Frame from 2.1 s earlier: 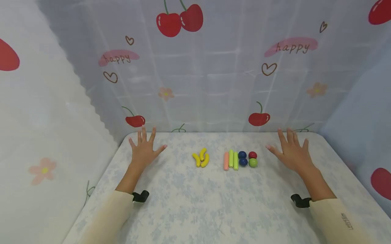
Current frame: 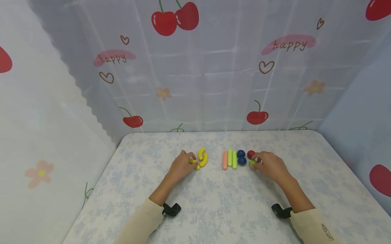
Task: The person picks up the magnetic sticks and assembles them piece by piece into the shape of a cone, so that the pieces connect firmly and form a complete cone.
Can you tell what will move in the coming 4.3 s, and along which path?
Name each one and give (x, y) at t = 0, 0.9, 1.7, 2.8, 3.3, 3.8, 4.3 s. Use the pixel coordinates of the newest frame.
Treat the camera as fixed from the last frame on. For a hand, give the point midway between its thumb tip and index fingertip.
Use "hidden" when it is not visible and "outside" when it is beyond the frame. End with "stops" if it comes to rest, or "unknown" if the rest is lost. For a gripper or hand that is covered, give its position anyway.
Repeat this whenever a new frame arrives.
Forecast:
yellow curved magnetic stick: (195, 163) (192, 163) (192, 168) (206, 187) (209, 189) (211, 192) (211, 198)
green magnetic ball: (252, 163) (253, 165) (252, 162) (229, 170) (222, 175) (219, 179) (217, 183)
left hand: (199, 162) (197, 165) (196, 164) (210, 183) (212, 186) (214, 187) (216, 192)
right hand: (253, 165) (254, 166) (252, 165) (229, 173) (223, 178) (221, 181) (218, 184)

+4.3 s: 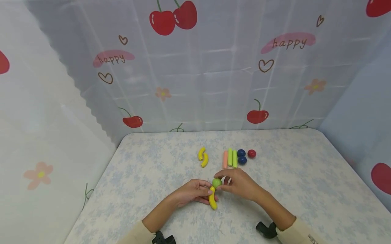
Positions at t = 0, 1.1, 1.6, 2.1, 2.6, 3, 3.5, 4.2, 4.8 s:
yellow curved magnetic stick: (205, 160) (205, 161) (205, 161) (208, 162) (208, 161) (213, 164) (221, 174) (227, 177) (225, 177)
right hand: (218, 184) (209, 157) (208, 157) (209, 160) (208, 160) (211, 164) (219, 172) (225, 176) (224, 178)

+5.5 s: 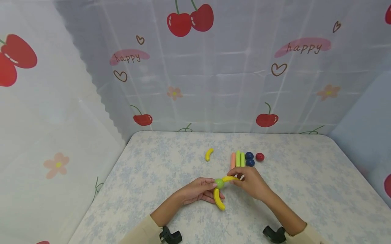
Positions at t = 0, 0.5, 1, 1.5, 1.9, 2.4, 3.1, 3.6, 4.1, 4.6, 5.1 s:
yellow curved magnetic stick: (217, 200) (219, 207) (219, 212) stops
yellow curved magnetic stick: (231, 179) (228, 183) (225, 186) (221, 186) (219, 185) stops
green magnetic ball: (219, 184) (218, 190) (215, 196) stops
red magnetic ball: (260, 157) (260, 157) (260, 157) (260, 157) (260, 157) (260, 157) (260, 160) (260, 161) (260, 166) (252, 167) (237, 178)
right hand: (231, 179) (229, 182) (229, 186) (228, 186) (239, 172) (259, 159) (261, 162) (260, 162) (259, 168) (252, 168) (236, 178)

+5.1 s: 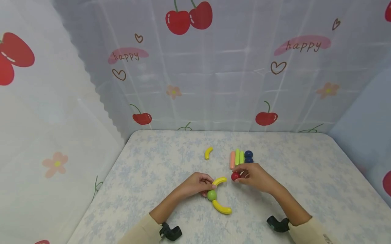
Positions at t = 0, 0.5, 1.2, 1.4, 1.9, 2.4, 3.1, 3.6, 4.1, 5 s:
yellow curved magnetic stick: (218, 182) (218, 182) (212, 184) (210, 185) (207, 185) stops
yellow curved magnetic stick: (208, 152) (208, 152) (208, 152) (208, 152) (208, 152) (207, 155) (208, 157) (211, 158) (218, 165) (231, 178)
red magnetic ball: (236, 176) (230, 180) (223, 179) (221, 180) (219, 180) stops
right hand: (236, 177) (230, 182) (223, 180) (220, 180) (216, 157) (208, 154) (208, 158) (211, 159) (219, 166) (230, 180)

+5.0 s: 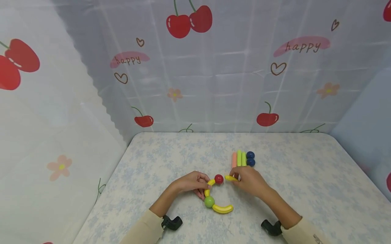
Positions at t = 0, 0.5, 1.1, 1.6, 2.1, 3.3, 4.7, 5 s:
yellow curved magnetic stick: (223, 209) (226, 211) (232, 210) (233, 210) (232, 210) (236, 194) stops
yellow curved magnetic stick: (208, 186) (209, 189) (210, 196) (210, 196) (210, 196) (219, 211) stops
yellow curved magnetic stick: (233, 179) (231, 181) (227, 180) (228, 181) (228, 181) (211, 186) stops
green magnetic ball: (209, 201) (212, 205) (218, 209) (218, 209) (218, 209) (234, 208) stops
red magnetic ball: (219, 179) (218, 180) (215, 183) (215, 183) (215, 184) (208, 199) stops
left hand: (213, 188) (213, 188) (209, 192) (217, 173) (229, 181) (216, 187) stops
right hand: (233, 181) (231, 183) (226, 181) (242, 191) (241, 211) (236, 193) (252, 167) (252, 169)

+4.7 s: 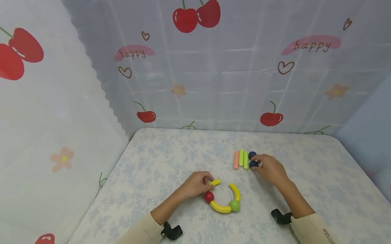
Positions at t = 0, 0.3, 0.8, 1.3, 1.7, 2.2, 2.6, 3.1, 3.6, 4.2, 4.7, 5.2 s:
blue magnetic ball: (254, 164) (255, 166) (252, 164) (235, 171) (230, 178) (227, 182) stops
right hand: (254, 166) (254, 168) (251, 166) (236, 173) (230, 179) (228, 183) (228, 183) (233, 185) (238, 192) (246, 170) (251, 166) (250, 171)

